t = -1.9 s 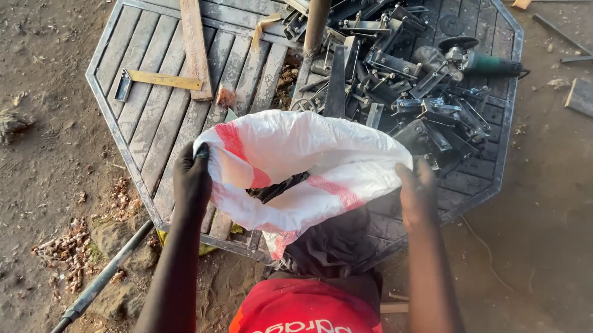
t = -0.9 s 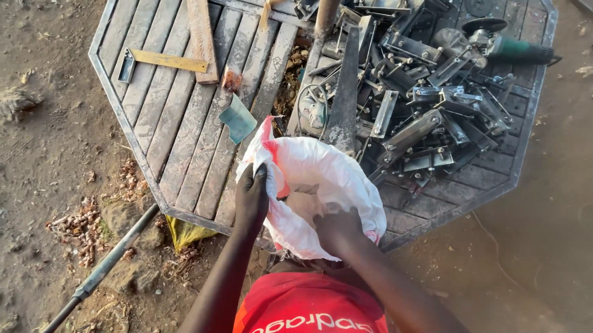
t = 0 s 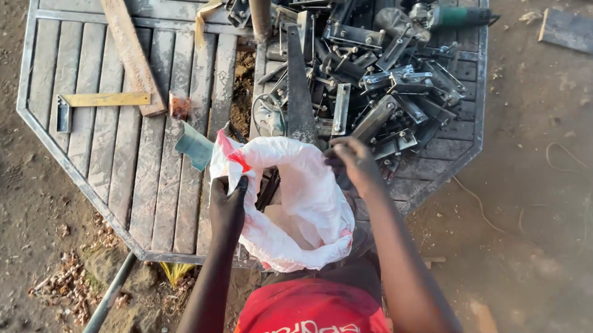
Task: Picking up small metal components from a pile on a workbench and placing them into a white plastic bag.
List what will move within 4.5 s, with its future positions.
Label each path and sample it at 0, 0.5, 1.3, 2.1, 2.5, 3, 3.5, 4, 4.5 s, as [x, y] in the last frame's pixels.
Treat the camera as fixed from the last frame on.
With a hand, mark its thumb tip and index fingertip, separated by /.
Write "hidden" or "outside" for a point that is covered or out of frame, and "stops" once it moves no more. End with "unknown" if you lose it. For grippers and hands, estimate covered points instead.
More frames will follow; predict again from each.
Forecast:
white plastic sack with red stripes: [285, 202] [287, 201] [288, 200] [279, 206] [281, 216] [282, 215] [292, 209] [290, 205] [291, 201]
bunch of bolted metal brackets: [341, 109] [341, 109] [333, 96] [363, 218] [279, 221] [277, 196] stops
left hand: [247, 178]/[236, 183] [251, 178]/[240, 185] [250, 174]/[243, 181] [253, 184]/[245, 183] [228, 189]/[223, 181] [211, 187]/[223, 182] [231, 177]/[237, 181] [233, 169]/[241, 177] [238, 168]/[244, 172]
right hand: [330, 151]/[324, 143] [374, 125]/[389, 123] [315, 108]/[351, 92] [365, 201]/[350, 199] [262, 204]/[265, 197] [292, 207]/[300, 198] [352, 163]/[357, 167] [352, 159]/[371, 153] [355, 133]/[363, 130]

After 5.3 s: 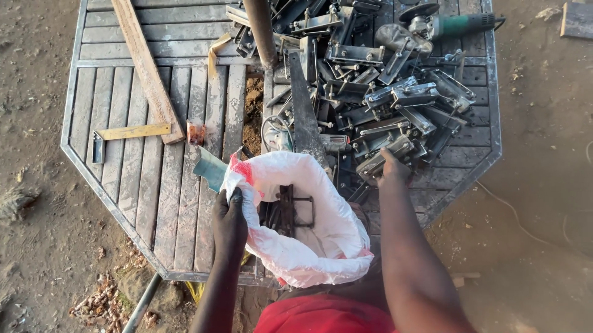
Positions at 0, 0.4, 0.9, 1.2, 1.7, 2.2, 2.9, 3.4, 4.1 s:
white plastic sack with red stripes: [296, 218] [298, 219] [296, 223] [297, 224] [285, 235] [288, 228] [289, 221] stops
bunch of bolted metal brackets: [385, 157] [388, 160] [420, 171] [389, 205] [273, 240] [273, 235] hidden hidden hidden
bunch of bolted metal brackets: hidden hidden hidden hidden [410, 172] [410, 172] [426, 157] [436, 147] [395, 162]
left hand: [239, 189]/[246, 197] [242, 188]/[248, 195] [244, 195]/[250, 203] [241, 196]/[251, 202] [212, 207]/[229, 210] [227, 205]/[222, 209] [312, 188]/[301, 178] [439, 178]/[429, 177] [387, 152]/[389, 157]
right hand: [383, 144]/[399, 169] [383, 157]/[398, 166] [431, 170]/[424, 161] [395, 196]/[384, 172] [280, 249]/[278, 225] [313, 198]/[314, 181] [412, 159]/[407, 153] [410, 109]/[411, 83] [421, 107]/[422, 109]

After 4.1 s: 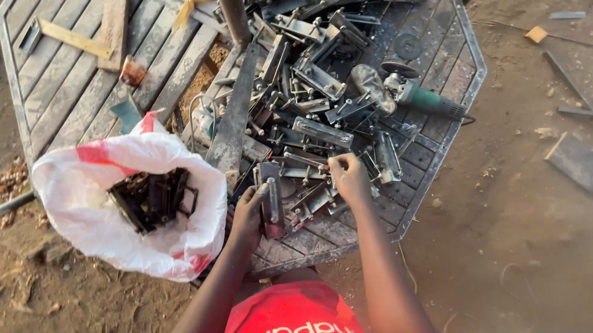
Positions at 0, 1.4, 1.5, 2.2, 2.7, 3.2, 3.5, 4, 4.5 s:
white plastic sack with red stripes: [132, 202] [132, 202] [132, 202] [159, 198] [130, 207] stops
bunch of bolted metal brackets: [271, 199] [244, 214] [232, 220] [153, 209] [157, 196] hidden hidden hidden hidden
steel bracket with bolts: hidden hidden hidden hidden hidden [338, 185] [354, 174] [348, 195] [245, 223]
left hand: [267, 186]/[269, 192] [216, 198]/[238, 194] [204, 209]/[222, 213] [87, 221]/[89, 221] [30, 230]/[32, 219] [122, 212]/[100, 202] [276, 218]/[273, 209] [317, 209]/[311, 207] [263, 208]/[263, 214]
right hand: [329, 160]/[333, 162] [264, 237]/[266, 193] [239, 246]/[242, 199] [143, 216]/[154, 211] [163, 203]/[165, 170] [242, 204]/[238, 196] [360, 180]/[372, 168] [355, 211]/[354, 209] [316, 206]/[325, 205]

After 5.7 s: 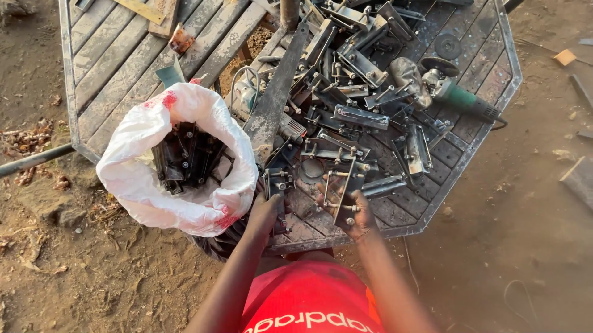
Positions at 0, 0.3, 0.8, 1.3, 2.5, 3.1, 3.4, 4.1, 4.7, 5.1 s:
white plastic sack with red stripes: [178, 159] [178, 159] [178, 159] [178, 159] [175, 151] [199, 141] [196, 157] stops
steel bracket with bolts: [276, 194] [281, 192] [267, 188] [159, 177] hidden hidden hidden hidden hidden hidden
steel bracket with bolts: [345, 192] [336, 180] [301, 190] [235, 172] [196, 154] hidden hidden hidden hidden hidden
shiny steel bracket with bolts: [384, 186] [384, 186] [384, 186] [384, 186] [384, 186] [384, 186] [384, 186] [380, 185] [377, 196] [357, 196]
left hand: [281, 195]/[280, 195] [288, 190]/[287, 192] [283, 183]/[287, 188] [213, 203]/[195, 181] [139, 130]/[120, 126] [189, 102]/[179, 78] [237, 189]/[220, 199] [322, 189]/[318, 183] [348, 186]/[334, 179] [366, 199]/[342, 192]
right hand: [345, 195]/[341, 195] [324, 184]/[318, 174] [288, 179]/[292, 178] [251, 157]/[242, 156] [241, 122]/[245, 127] [259, 141]/[265, 149] [280, 154]/[283, 166] [379, 179]/[401, 200] [369, 198]/[379, 203] [364, 221]/[378, 196]

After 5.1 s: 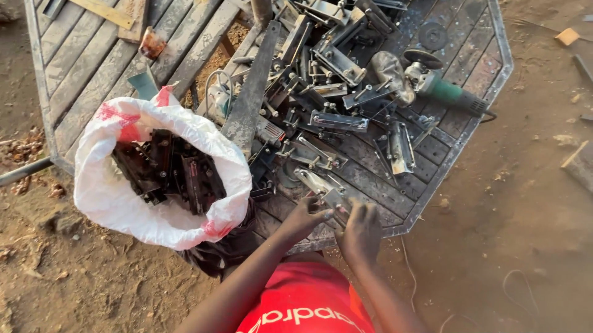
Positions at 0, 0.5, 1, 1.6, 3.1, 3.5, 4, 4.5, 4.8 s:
shiny steel bracket with bolts: [334, 203] [312, 210] [301, 232] [290, 238] [158, 191] [174, 186] stops
steel bracket with bolts: [315, 181] [315, 181] [314, 185] [285, 198] [167, 185] [195, 180] stops
left hand: [338, 210]/[318, 200] [323, 199]/[318, 191] [293, 197]/[289, 198] [289, 179]/[303, 174] [157, 176]/[170, 180] [141, 168]/[148, 173] [252, 180]/[260, 176] [279, 188]/[282, 189] [285, 194]/[288, 195]
right hand: [343, 228]/[355, 203] [316, 216]/[311, 196] [321, 200]/[335, 185] [306, 192]/[300, 191] [171, 194]/[169, 166] [193, 191]/[205, 163] [310, 153]/[312, 146] [323, 156]/[334, 148] [328, 152]/[339, 146]

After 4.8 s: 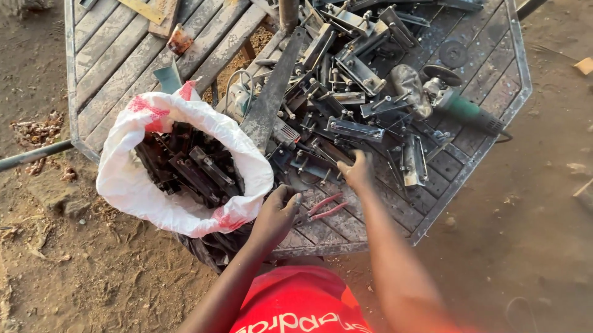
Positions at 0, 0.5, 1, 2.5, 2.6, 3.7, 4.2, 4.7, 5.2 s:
steel bracket with bolts: [332, 153] [336, 153] [343, 179] [282, 217] [281, 217] [191, 194] [153, 188] hidden hidden
dark steel bracket with bolts: [311, 166] [311, 166] hidden [308, 182] [322, 194] [271, 186] [191, 183] [197, 204] [205, 206]
left hand: [298, 194]/[300, 195] [304, 196]/[306, 197] [304, 189]/[307, 196] [284, 186]/[285, 186] [283, 187]/[287, 186] [166, 180]/[174, 177] [120, 191]/[120, 182] [121, 204]/[125, 203] [151, 217]/[161, 218]
right hand: [340, 158]/[352, 153] [360, 154]/[362, 167] [372, 188]/[376, 197] [317, 180]/[315, 174] [328, 188]/[323, 173] [260, 204]/[260, 184] [197, 182]/[207, 160] [198, 208]/[192, 186] [246, 180]/[258, 187]

